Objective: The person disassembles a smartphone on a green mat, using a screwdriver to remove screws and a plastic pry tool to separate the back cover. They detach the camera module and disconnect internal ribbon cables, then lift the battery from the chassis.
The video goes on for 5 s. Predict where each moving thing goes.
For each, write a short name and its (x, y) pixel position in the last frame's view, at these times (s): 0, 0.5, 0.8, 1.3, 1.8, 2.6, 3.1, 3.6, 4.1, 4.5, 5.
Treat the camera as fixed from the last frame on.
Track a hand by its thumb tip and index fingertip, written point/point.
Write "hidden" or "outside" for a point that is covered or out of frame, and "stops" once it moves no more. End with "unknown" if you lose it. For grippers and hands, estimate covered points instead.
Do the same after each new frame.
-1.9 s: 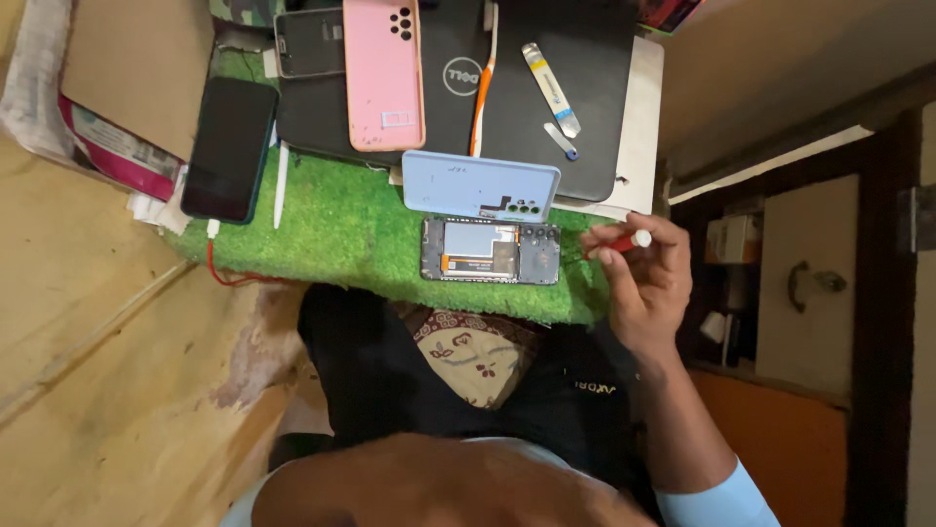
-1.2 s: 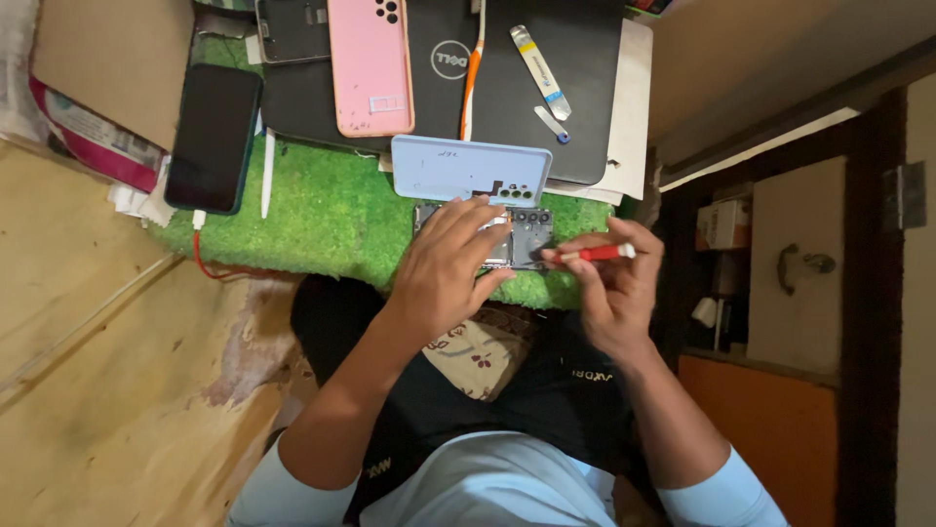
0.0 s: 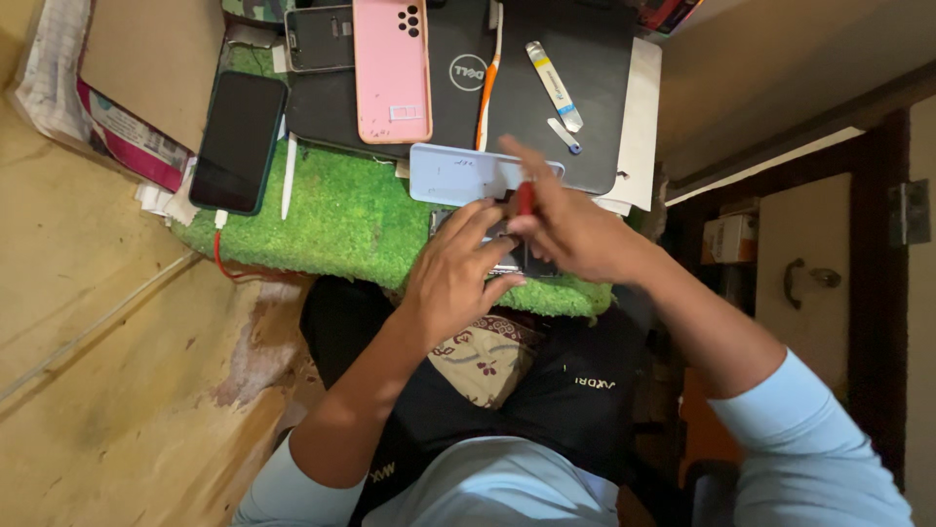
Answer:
red screwdriver with white cap: (525, 202) (645, 126) (543, 74) (536, 95) stops
small white and blue pry tool: (563, 136) (563, 136) (563, 136) (563, 136) (562, 155) (567, 226) (568, 226) (577, 249) (569, 290) (560, 292) (559, 291)
left hand: (520, 285)/(512, 240) (522, 288)/(512, 238) (524, 286)/(512, 240) (534, 292)/(525, 231) (544, 295)/(529, 216) (539, 296)/(529, 221) (534, 305)/(527, 211) (537, 303)/(530, 225) (524, 294)/(532, 224) stops
right hand: (519, 225)/(517, 141) (615, 143)/(651, 65) (534, 101)/(522, 63) (575, 187)/(578, 150) (562, 199)/(572, 163) (578, 234)/(574, 226) (573, 235)/(570, 219) (576, 261)/(573, 243) (578, 303)/(571, 293) (561, 301)/(568, 299) (555, 292)/(567, 300)

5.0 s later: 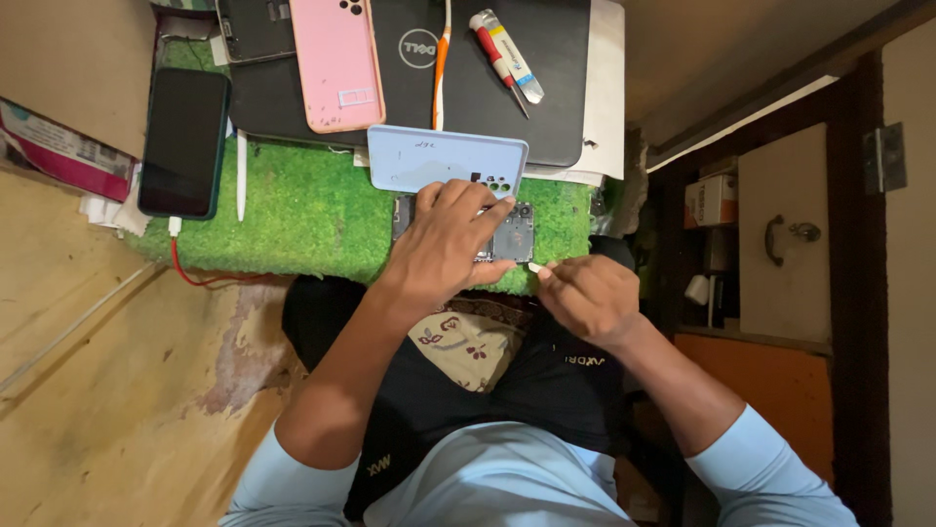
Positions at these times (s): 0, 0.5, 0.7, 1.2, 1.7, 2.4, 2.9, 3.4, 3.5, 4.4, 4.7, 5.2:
small white and blue pry tool: (538, 269) (535, 269) (539, 270) (538, 260) (550, 235) (551, 221) (552, 224) (552, 219) (548, 224) (545, 250) (536, 256) (535, 257)
opened smartphone chassis: (464, 230) (463, 229) (463, 229) (462, 225) (466, 215) (470, 212) (470, 214) (468, 214) (466, 214) (463, 226) stops
dark camera and motherboard cover plate: (513, 233) (513, 233) (513, 233) (516, 226) (522, 214) (526, 208) (527, 210) (528, 209) (526, 210) (520, 223) (515, 232) (515, 232)
left hand: (504, 274)/(510, 203) (503, 272)/(508, 203) (503, 270)/(508, 200) (507, 264)/(500, 203) (518, 246)/(494, 216) (521, 240)/(493, 217) (508, 232)/(501, 203) (507, 235)/(519, 201) (506, 239)/(521, 202) (520, 260)/(505, 206) (515, 264)/(502, 213) (518, 258)/(497, 218)
right hand: (538, 270)/(550, 277) (536, 271)/(548, 281) (533, 272)/(549, 281) (542, 264)/(550, 262) (559, 242)/(557, 234) (550, 228)/(558, 228) (555, 233)/(563, 234) (559, 225)/(562, 222) (553, 232)/(556, 230) (544, 259)/(556, 260) (540, 263)/(550, 264) (539, 266)/(545, 260)

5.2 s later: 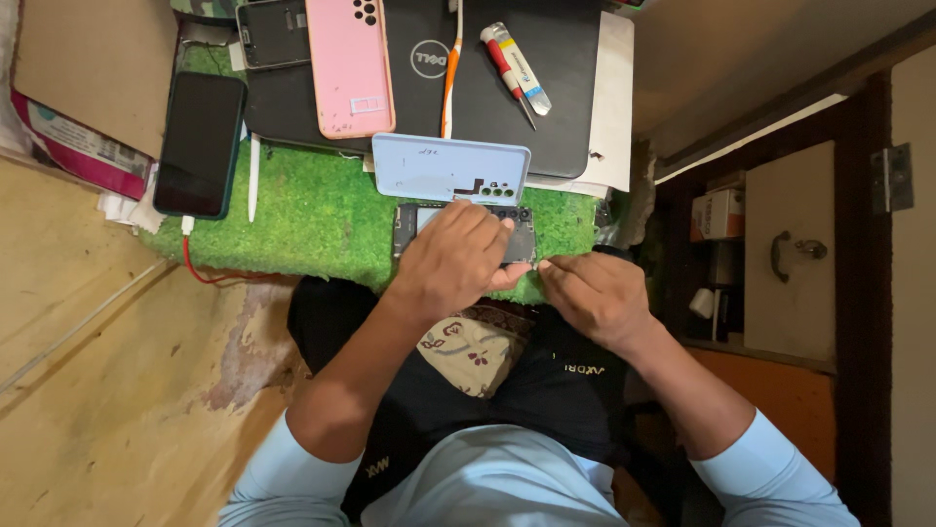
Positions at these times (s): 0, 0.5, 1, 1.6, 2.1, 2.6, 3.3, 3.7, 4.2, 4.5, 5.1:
red screwdriver with white cap: (509, 79) (509, 79) (505, 62) (595, 175) (578, 198) (554, 209) (546, 204) (549, 202) (549, 200) (537, 209) (555, 187)
small white and blue pry tool: (538, 265) (553, 211) (552, 221) stops
left hand: (522, 266)/(503, 226) (521, 270)/(502, 242) (523, 267)/(506, 236) (529, 275)/(512, 244) (525, 277)/(511, 245) (528, 276)/(510, 243) (528, 273)/(509, 241) (526, 273)/(507, 244) (524, 272)/(508, 241) (521, 273)/(503, 250) (528, 273)/(512, 246)
right hand: (543, 275)/(549, 269) (554, 228)/(563, 204) (507, 82)/(521, 54) (590, 177)/(599, 147) (577, 206)/(598, 146) (548, 217)/(558, 171) (533, 216)/(538, 170) (536, 214)/(542, 167) (530, 199)/(540, 156) (530, 215)/(528, 170) (554, 192)/(552, 152)

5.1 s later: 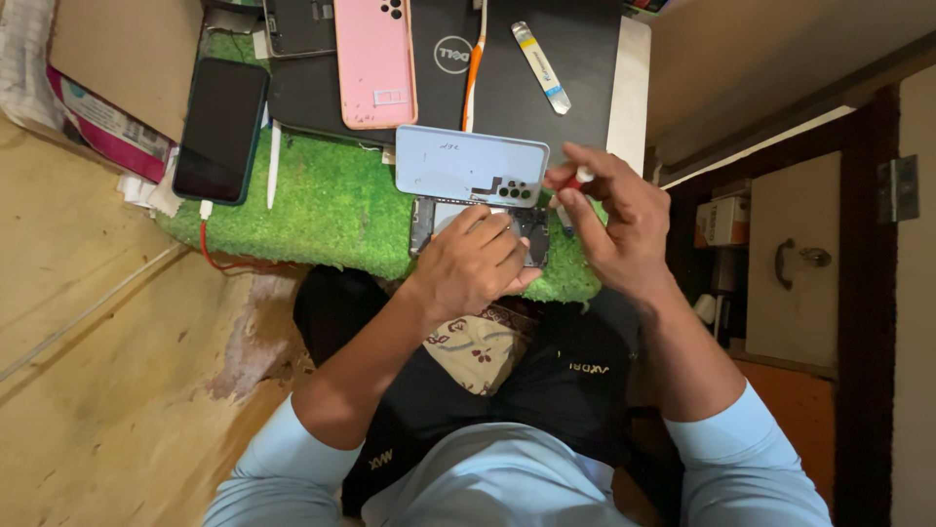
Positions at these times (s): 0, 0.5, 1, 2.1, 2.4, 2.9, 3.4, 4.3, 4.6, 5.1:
red screwdriver with white cap: (569, 186) (559, 199) (560, 200) (578, 186) (580, 180) (582, 175) (568, 218) (542, 237) (543, 234) (623, 162)
left hand: (535, 272)/(520, 245) (539, 271)/(524, 256) (534, 270)/(537, 259) (532, 270)/(539, 260) (531, 271)/(538, 261) (528, 273)/(537, 259) (526, 272)/(539, 258) (541, 272)/(530, 267) (543, 269)/(530, 267) (541, 269)/(525, 224)
right hand: (565, 192)/(566, 152) (561, 204)/(552, 168) (555, 205)/(556, 168) (575, 188)/(578, 152) (573, 184)/(580, 144) (560, 193)/(609, 115) (563, 229)/(554, 208) (551, 223)/(550, 204) (554, 213)/(553, 199) (609, 174)/(593, 152)

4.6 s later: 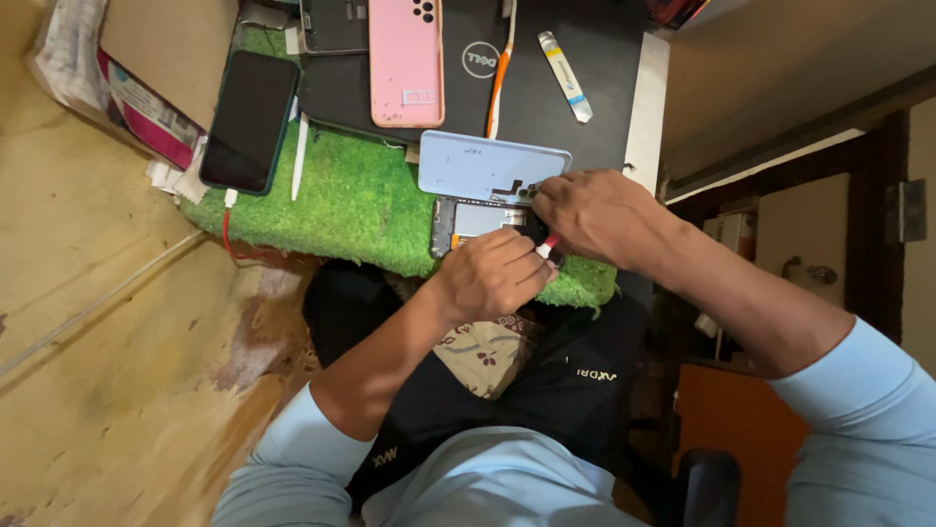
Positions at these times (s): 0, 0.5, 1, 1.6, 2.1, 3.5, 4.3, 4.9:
red screwdriver with white cap: (551, 242) (635, 174) (632, 218) (638, 214) (638, 213) (457, 58) (430, 52) (448, 30)
dark camera and motherboard cover plate: (537, 233) (550, 238) (546, 242) (547, 234) (536, 217) (397, 61) (396, 68) (400, 79)
left hand: (552, 275)/(539, 272) (549, 276)/(536, 230) (551, 276)/(537, 212) (554, 260)/(536, 219) (526, 231)/(521, 216) (365, 45)/(367, 48) (367, 48)/(367, 51) (369, 62)/(368, 63)
right hand: (563, 221)/(563, 207) (621, 184)/(606, 163) (631, 215)/(632, 195) (644, 207)/(640, 193) (640, 208)/(639, 191) (460, 67)/(454, 43) (439, 71)/(431, 46) (451, 49)/(443, 23)

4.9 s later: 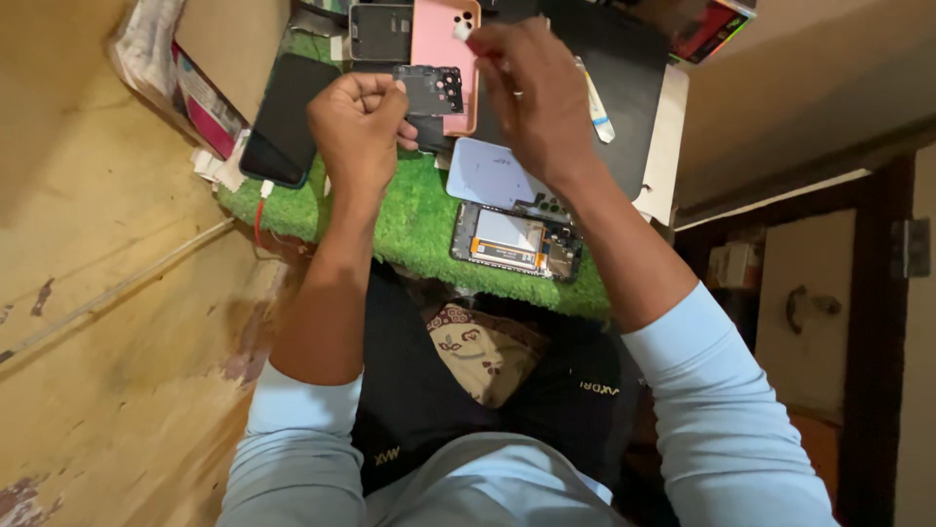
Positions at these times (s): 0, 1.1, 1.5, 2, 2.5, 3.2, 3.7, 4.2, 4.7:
red screwdriver with white cap: (481, 48) hidden hidden outside (850, 449) (913, 399) (901, 387) (890, 371) (882, 363)
dark camera and motherboard cover plate: (430, 91) (443, 41) stops
left hand: (403, 73)/(401, 74) (403, 55)/(410, 30) (439, 110)/(441, 80) (483, 189)/(486, 170) (519, 224)/(519, 224) (530, 224)/(525, 227) (532, 217)/(527, 219) (513, 173)/(516, 164) (485, 129)/(483, 130)
right hand: (483, 66)/(478, 41) outside outside (834, 523)/outside outside/(920, 501) (928, 450)/(881, 425) (896, 430)/(852, 403) (887, 405)/(841, 384) (868, 398)/(834, 371)

